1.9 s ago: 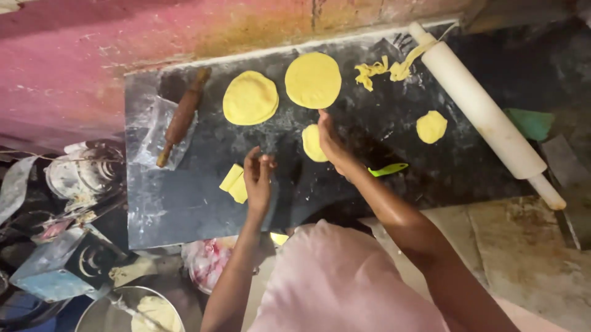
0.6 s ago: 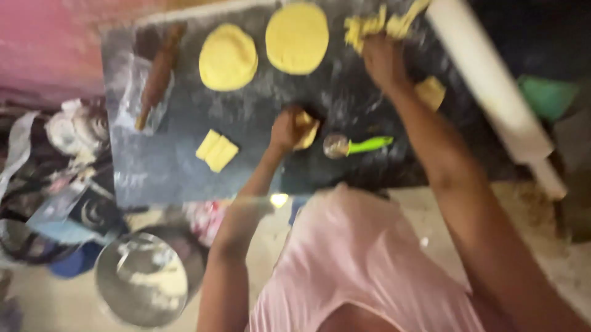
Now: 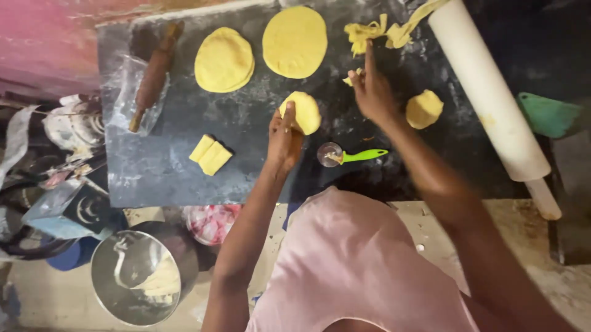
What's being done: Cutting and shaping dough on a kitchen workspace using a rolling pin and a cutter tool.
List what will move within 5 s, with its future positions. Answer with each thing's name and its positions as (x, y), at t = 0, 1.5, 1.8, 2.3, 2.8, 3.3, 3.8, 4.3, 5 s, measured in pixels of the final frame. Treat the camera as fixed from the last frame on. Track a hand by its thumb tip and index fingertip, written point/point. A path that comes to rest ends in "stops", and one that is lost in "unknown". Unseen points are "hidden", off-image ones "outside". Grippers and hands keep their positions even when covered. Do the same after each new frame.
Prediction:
small yellow dough ball: (301, 113) (292, 114) (292, 114) (292, 114) (292, 114) (292, 114) (292, 114) (292, 114) (268, 105)
small yellow dough ball: (424, 109) (321, 109) (315, 113) (346, 113) (271, 116) (293, 123) (327, 96) (346, 89) (331, 85)
bunch of stringy dough scraps: (382, 34) (388, 30) (387, 36) (393, 29) stops
left hand: (290, 104)/(297, 98) (320, 101)/(320, 93) (304, 98)/(308, 93) (342, 98)/(342, 94) (250, 99)/(265, 94) (277, 111)/(287, 110) (244, 122)/(230, 107) (243, 125)/(234, 109) (286, 102)/(266, 92)
right hand: (348, 82)/(365, 47) (352, 69)/(355, 42) (348, 87)/(349, 84) (358, 93)/(355, 91) (380, 40)/(402, 10) (287, 119)/(290, 116) (343, 47)/(365, 6) (360, 51)/(342, 41) (307, 104)/(321, 69)

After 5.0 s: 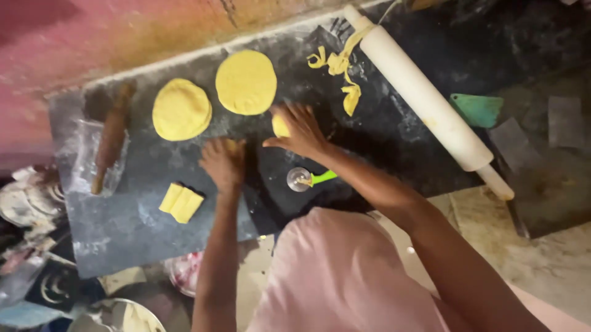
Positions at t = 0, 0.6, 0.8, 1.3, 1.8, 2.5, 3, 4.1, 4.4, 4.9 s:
small yellow dough ball: (231, 149) (212, 160) stops
bunch of stringy dough scraps: (338, 65) (340, 52) (338, 41) (490, 12) (507, 44) (507, 44) (507, 44) hidden hidden hidden
green-handled wheel cutter: (315, 178) (315, 178) (315, 178) (315, 178) (315, 180) (246, 176) (233, 184) (196, 204) stops
teal plastic dough scraper: (477, 110) (477, 110) (477, 110) (477, 110) (477, 110) (477, 110) (380, 104) hidden hidden hidden
left hand: (247, 144)/(226, 138) (234, 181)/(209, 166) (225, 193)/(201, 179) (246, 171)/(230, 154) (311, 193)/(314, 172) (249, 193)/(244, 179) (235, 201)/(215, 187) (235, 213)/(229, 194) (203, 235)/(193, 220) (183, 201)/(168, 190)
right hand: (265, 144)/(272, 110) (311, 72)/(327, 44) (323, 44)/(322, 46) outside (367, 117)/(368, 106) (487, 122)/(519, 83) (387, 104)/(383, 89) unknown

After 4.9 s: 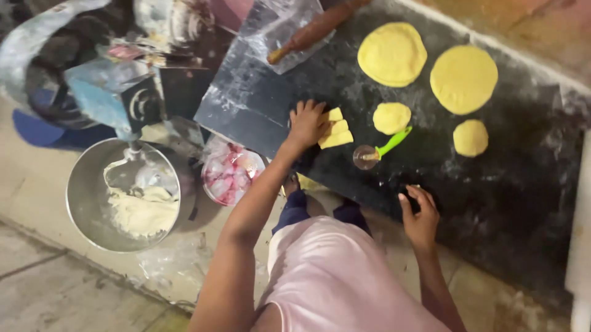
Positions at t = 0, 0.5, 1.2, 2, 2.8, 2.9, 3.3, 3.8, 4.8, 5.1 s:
rectangular yellow dough strip: (331, 115) (336, 136) (322, 139) (329, 113) (322, 109) (315, 114) (311, 115) (311, 115) (306, 107) (304, 98)
left hand: (326, 125)/(323, 106) (332, 143)/(337, 130) (314, 145)/(321, 131) (321, 124)/(324, 110) (316, 122)/(308, 101) (311, 129)/(294, 101) (187, 157)/(196, 127) (114, 99)/(71, 67) (303, 113)/(303, 91) (303, 111)/(305, 99)
right hand: (401, 196)/(408, 187) (363, 185)/(371, 172) (330, 150)/(333, 129) (338, 124)/(336, 108) (337, 106)/(336, 104) (320, 114)/(313, 115) (202, 202)/(177, 158) (319, 164)/(327, 161) (374, 193)/(382, 183) (400, 178)/(407, 167)

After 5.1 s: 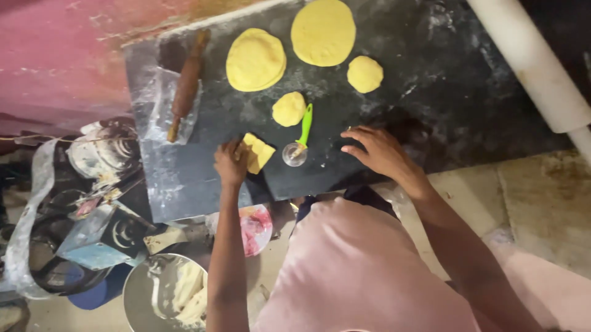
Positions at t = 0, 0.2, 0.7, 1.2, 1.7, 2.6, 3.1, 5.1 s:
small yellow dough ball: (365, 74) (365, 74) (365, 74) (365, 74) (365, 74) (387, 64) (393, 108) (385, 113)
green-handled wheel cutter: (301, 138) (301, 138) (301, 138) (301, 138) (301, 138) (301, 138) (325, 129) (332, 132)
left hand: (251, 154)/(247, 144) (268, 162)/(254, 145) (286, 170)/(263, 153) (290, 166)/(272, 143) (359, 148)/(363, 146) (411, 155)/(404, 133) (334, 139)/(322, 127) unknown
right hand: (345, 150)/(346, 136) (371, 151)/(370, 137) (377, 145)/(375, 131) (364, 146)/(362, 131) (390, 148)/(394, 142) (373, 74)/(386, 41) (384, 130)/(389, 90) unknown

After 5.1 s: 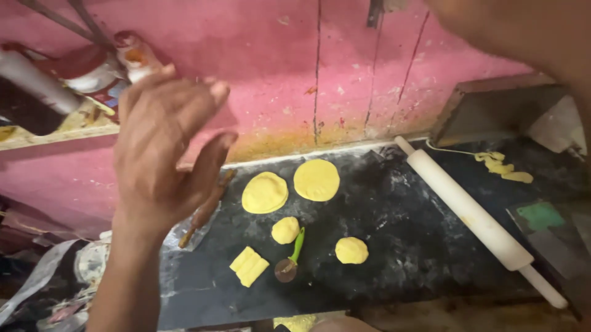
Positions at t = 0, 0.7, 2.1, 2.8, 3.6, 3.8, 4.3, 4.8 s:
green-handled wheel cutter: (293, 257) (293, 257) (315, 238) (286, 249) stops
large translucent plastic flour bag: hidden hidden hidden (501, 218) (554, 215) (548, 210) outside (550, 228)
left hand: (235, 133)/(219, 94) (266, 231)/(268, 215) (353, 225)/(346, 212) (491, 211)/(468, 178) (565, 220)/(557, 218) (558, 217)/(550, 215) (577, 190)/(577, 163) (356, 239)/(351, 224)
right hand: (413, 38)/(422, 15) (360, 255)/(367, 259) unknown

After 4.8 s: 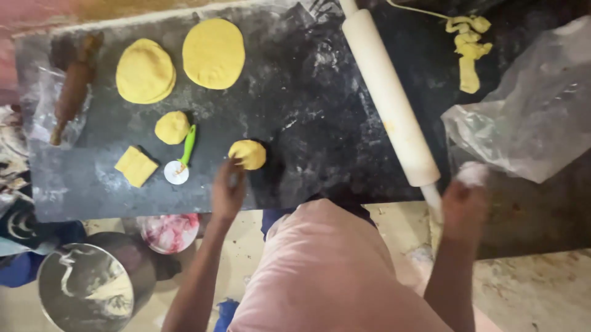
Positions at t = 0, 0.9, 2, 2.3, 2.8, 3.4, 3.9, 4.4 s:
small yellow dough ball: (248, 154) (248, 154) (193, 165) (220, 159) (199, 161) (199, 161) (231, 161) (238, 164)
brown wooden rolling pin: (74, 89) (74, 89) (74, 89) (74, 89) (74, 89) (88, 96) (52, 95) (145, 125)
small clear plastic sheet: (57, 106) (57, 106) (57, 106) (57, 106) (57, 106) (68, 111) (55, 126) (87, 113)
left hand: (245, 170)/(238, 153) (100, 182)/(87, 170) (185, 155)/(183, 140) (169, 166)/(150, 149) (131, 155)/(111, 143) (98, 127)/(66, 124) (54, 115)/(38, 124) (125, 149)/(99, 134)
right hand: (452, 150)/(461, 145) (306, 201)/(319, 174) (223, 180)/(231, 157) (235, 169)/(222, 157) (218, 122)/(204, 91) (233, 137)/(245, 110) (232, 169)/(237, 153) (250, 145)/(259, 125)

